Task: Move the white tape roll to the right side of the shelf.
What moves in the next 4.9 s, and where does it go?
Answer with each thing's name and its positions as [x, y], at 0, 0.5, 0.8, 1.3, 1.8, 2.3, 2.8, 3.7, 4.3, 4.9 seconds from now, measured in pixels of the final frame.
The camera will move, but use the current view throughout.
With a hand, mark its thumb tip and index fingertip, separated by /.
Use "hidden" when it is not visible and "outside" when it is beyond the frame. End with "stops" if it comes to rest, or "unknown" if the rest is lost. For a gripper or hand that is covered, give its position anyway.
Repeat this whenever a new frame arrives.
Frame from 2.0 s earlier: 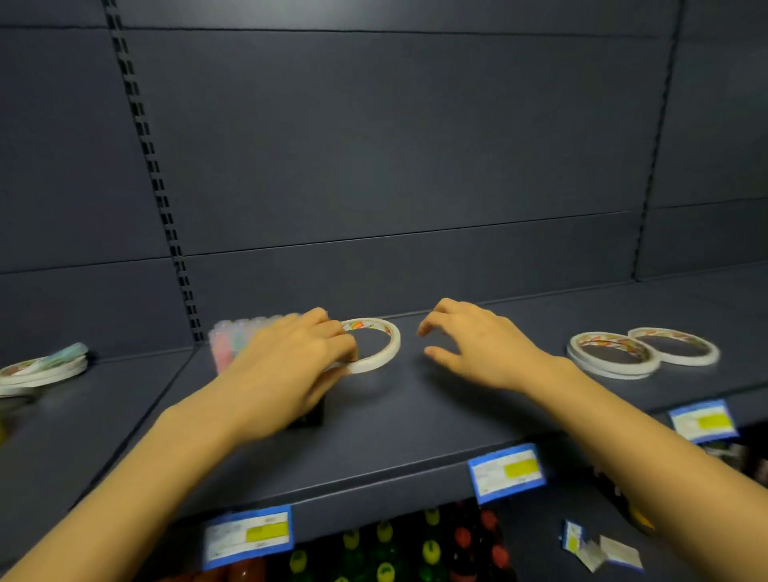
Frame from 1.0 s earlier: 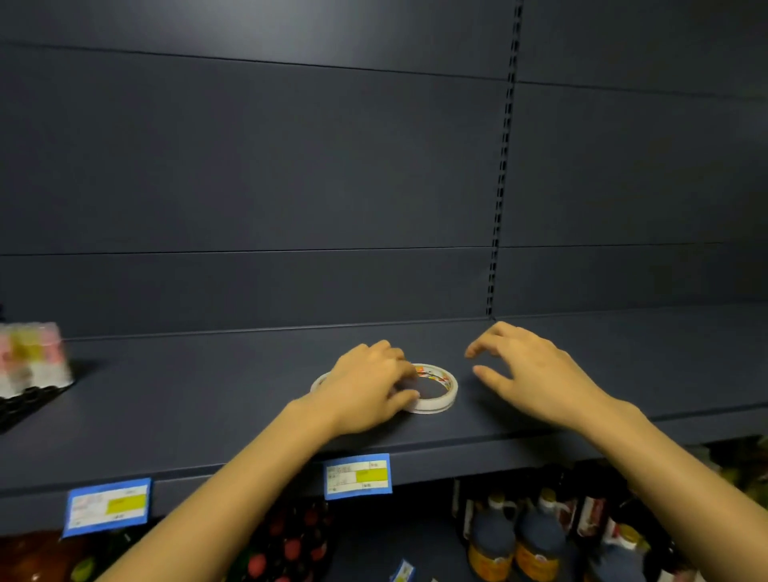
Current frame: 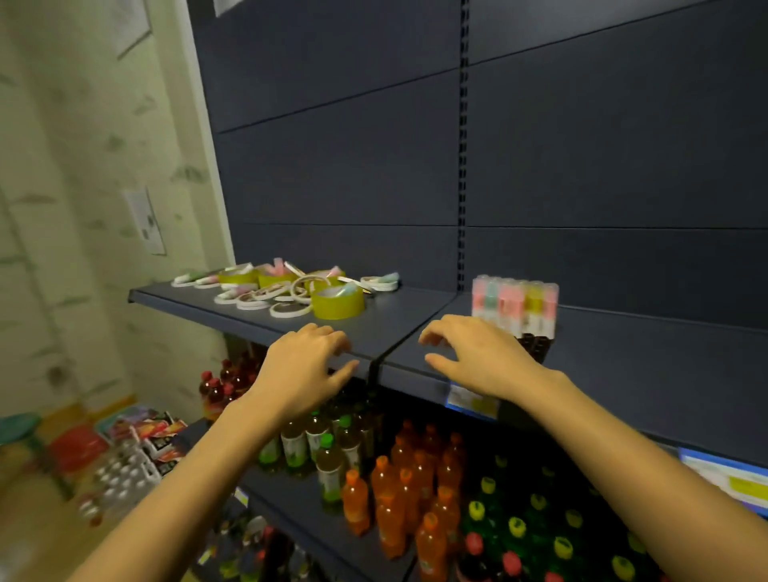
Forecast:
small teal-green bottle: [343, 290] [343, 290] [343, 290] [352, 278] [389, 265] [486, 282] [530, 308] stops
thin white tape roll: [356, 285] [356, 285] [356, 285] [356, 285] [367, 279] [411, 270] [455, 297] [751, 344] outside outside
left hand: [363, 353]/[355, 337] [294, 317]/[293, 308] [295, 291]/[295, 287] [327, 270]/[339, 263] [345, 267]/[349, 268] [375, 261]/[378, 265] [423, 288]/[425, 288] [718, 330]/[706, 331] outside [573, 354]/[551, 339]
right hand: [421, 347]/[415, 331] [349, 303]/[350, 299] [349, 277]/[347, 268] [354, 262]/[357, 261] [391, 247]/[395, 246] [486, 259]/[497, 251] [524, 288]/[535, 283] outside outside [683, 346]/[663, 346]

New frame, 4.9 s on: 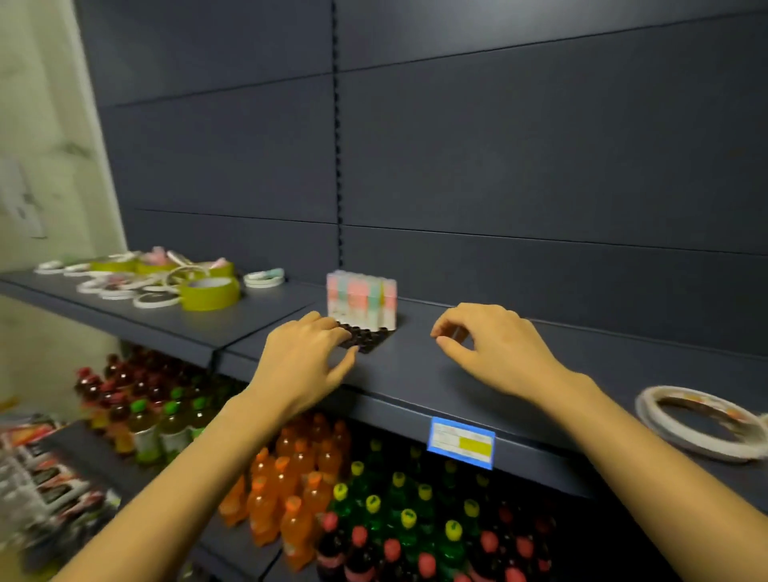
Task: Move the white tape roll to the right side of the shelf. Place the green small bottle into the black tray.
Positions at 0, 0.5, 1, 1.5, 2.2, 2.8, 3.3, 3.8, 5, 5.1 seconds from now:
wide yellow tape roll: [209, 293] [209, 293] [209, 293] [224, 297] [239, 286] [308, 321] [470, 372] [534, 382] stops
thin white tape roll: [187, 278] [187, 278] [187, 278] [187, 278] [187, 269] [246, 279] [364, 321] [487, 314] outside outside
left hand: [360, 340]/[355, 328] [137, 333]/[139, 326] [90, 307]/[98, 306] [133, 266]/[134, 272] [185, 254]/[178, 260] [250, 264]/[237, 268] [361, 296]/[345, 307] [474, 289]/[456, 300] outside/[741, 389] [760, 372]/[710, 367]
right hand: [438, 333]/[429, 333] [226, 318]/[226, 320] [191, 286]/[193, 287] [233, 285]/[249, 290] [253, 271]/[261, 276] [325, 303]/[337, 314] [505, 355]/[519, 368] [566, 363]/[584, 375] outside outside

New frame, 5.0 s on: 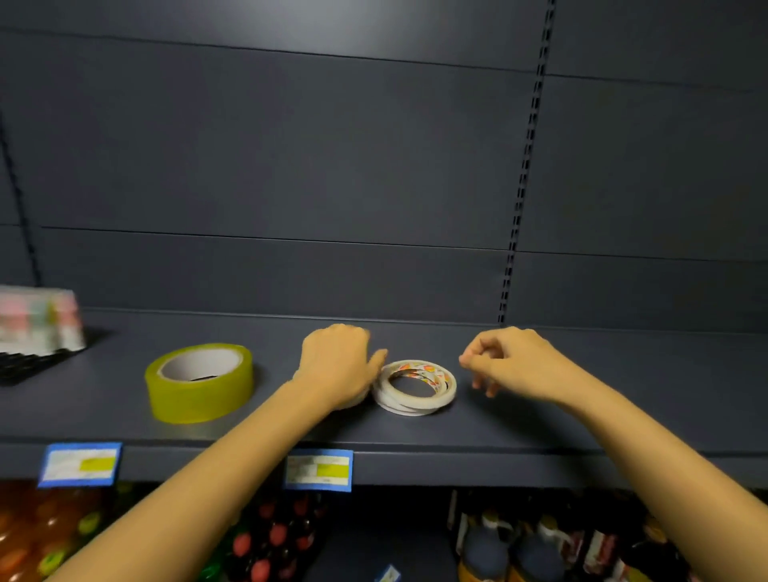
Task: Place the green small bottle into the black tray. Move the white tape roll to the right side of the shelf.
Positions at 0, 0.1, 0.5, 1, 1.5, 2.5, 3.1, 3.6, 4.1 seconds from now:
small light green bottle: outside outside outside outside outside outside outside outside [21, 314]
left hand: [386, 342]/[360, 349] [350, 334]/[329, 336] [50, 397]/[20, 397] outside outside outside outside outside outside
right hand: [455, 357]/[460, 371] [427, 360]/[428, 372] [184, 381]/[179, 376] outside outside outside outside outside outside/[14, 281]

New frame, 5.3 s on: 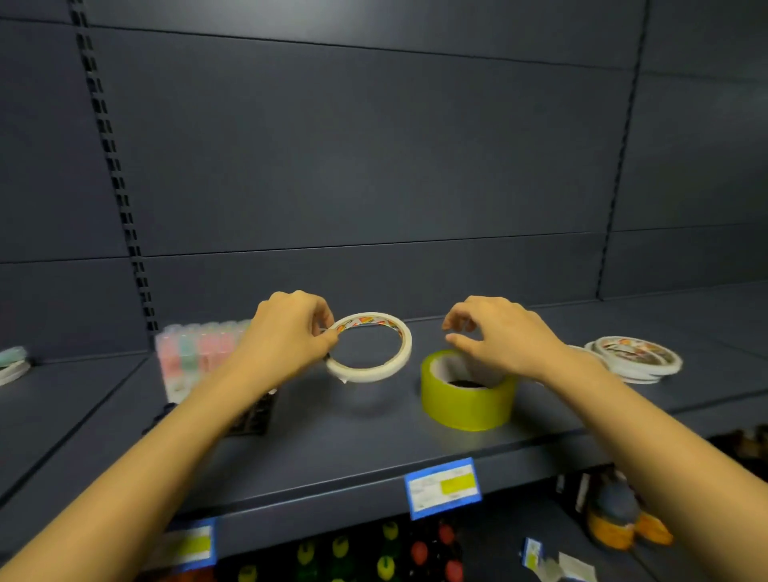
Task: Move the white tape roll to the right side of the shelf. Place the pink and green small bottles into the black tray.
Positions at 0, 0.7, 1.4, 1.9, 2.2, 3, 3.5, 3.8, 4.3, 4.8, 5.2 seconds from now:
thin white tape roll: [367, 347] [566, 359] hidden hidden hidden hidden hidden [567, 359] stops
thin white tape roll: outside outside outside outside outside outside outside outside [202, 466] [511, 379] [573, 340]
thin white tape roll: outside outside outside outside outside outside outside outside [391, 493] [672, 451] [687, 357]
left hand: [336, 323]/[331, 330] [531, 340]/[514, 335] [45, 438]/[8, 438] outside outside outside outside outside [217, 407]/[157, 457] [468, 346]/[446, 365] [525, 318]/[507, 331]
right hand: [444, 329]/[441, 323] [608, 306]/[598, 307] [227, 379]/[216, 375] outside outside outside outside [26, 445]/[42, 490] [444, 458]/[489, 497] [712, 419]/outside [722, 341]/[746, 369]

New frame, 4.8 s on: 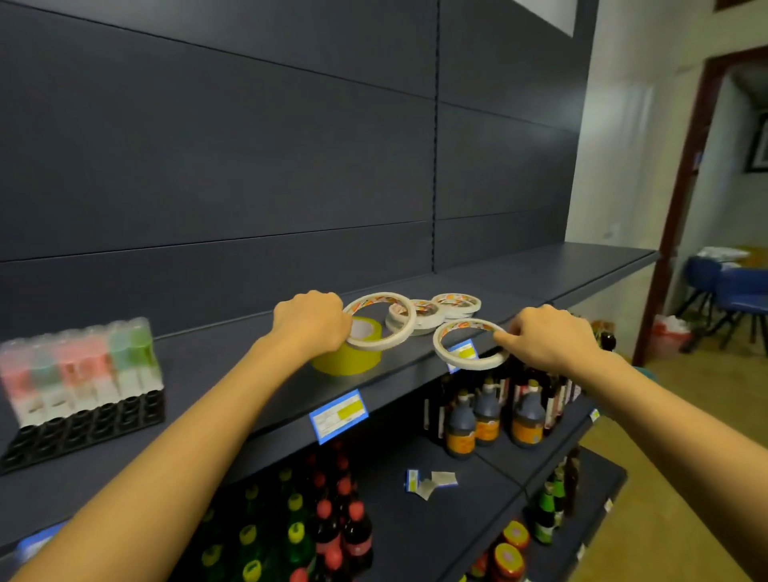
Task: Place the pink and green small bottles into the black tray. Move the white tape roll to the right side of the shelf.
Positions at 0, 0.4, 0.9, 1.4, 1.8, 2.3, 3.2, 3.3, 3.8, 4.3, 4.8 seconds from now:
thin white tape roll: [378, 320] [410, 298] [415, 306] stops
thin white tape roll: [472, 344] [478, 299] [451, 300] [441, 303] stops
left hand: [345, 307]/[330, 326] [384, 286]/[372, 298] [394, 287]/[377, 301] [346, 289]/[324, 292] [222, 398]/[168, 409] unknown
right hand: [490, 323]/[518, 347] [496, 282]/[510, 298] [466, 282]/[482, 295] [407, 284]/[395, 274] [307, 345]/[278, 341] outside outside outside outside outside outside

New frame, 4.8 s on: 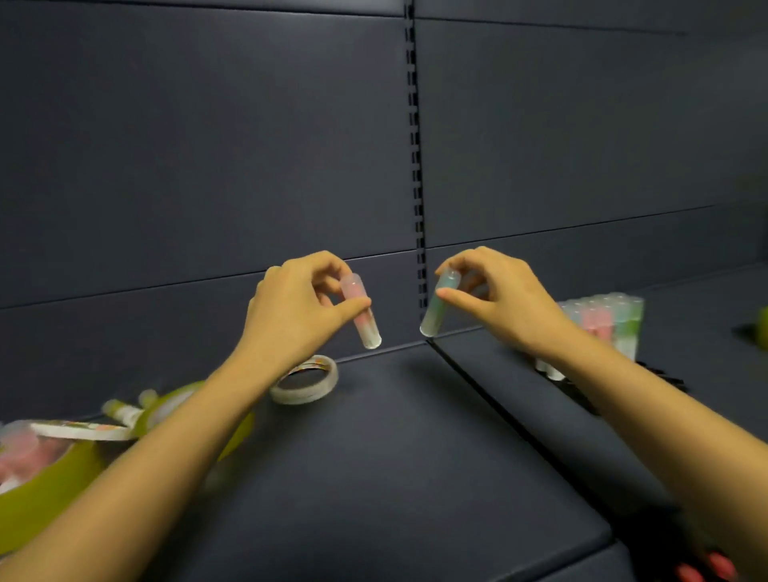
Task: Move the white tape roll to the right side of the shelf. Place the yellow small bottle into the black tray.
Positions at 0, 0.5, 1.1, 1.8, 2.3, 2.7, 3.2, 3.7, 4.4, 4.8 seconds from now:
small pink bottle: [361, 312] [571, 326] [580, 351] [573, 345] stops
small teal-green bottle: [439, 302] [644, 310] [612, 341] [594, 341] stops
thin white tape roll: outside outside outside outside outside outside outside outside [540, 388] outside
thin white tape roll: outside outside outside outside outside outside outside outside [703, 410] outside
left hand: [369, 297]/[357, 285] [582, 315]/[571, 301] [591, 335]/[566, 324] [573, 326]/[545, 304] [346, 434]/[334, 442] outside outside outside [527, 385]/[510, 429] outside
right hand: [438, 289]/[437, 278] [641, 292]/[637, 274] [610, 326]/[617, 303] [594, 297]/[585, 316] [478, 355]/[464, 353] [251, 423]/[251, 419] [87, 509]/[131, 509] [103, 533]/[164, 505] [708, 373]/[753, 397] outside

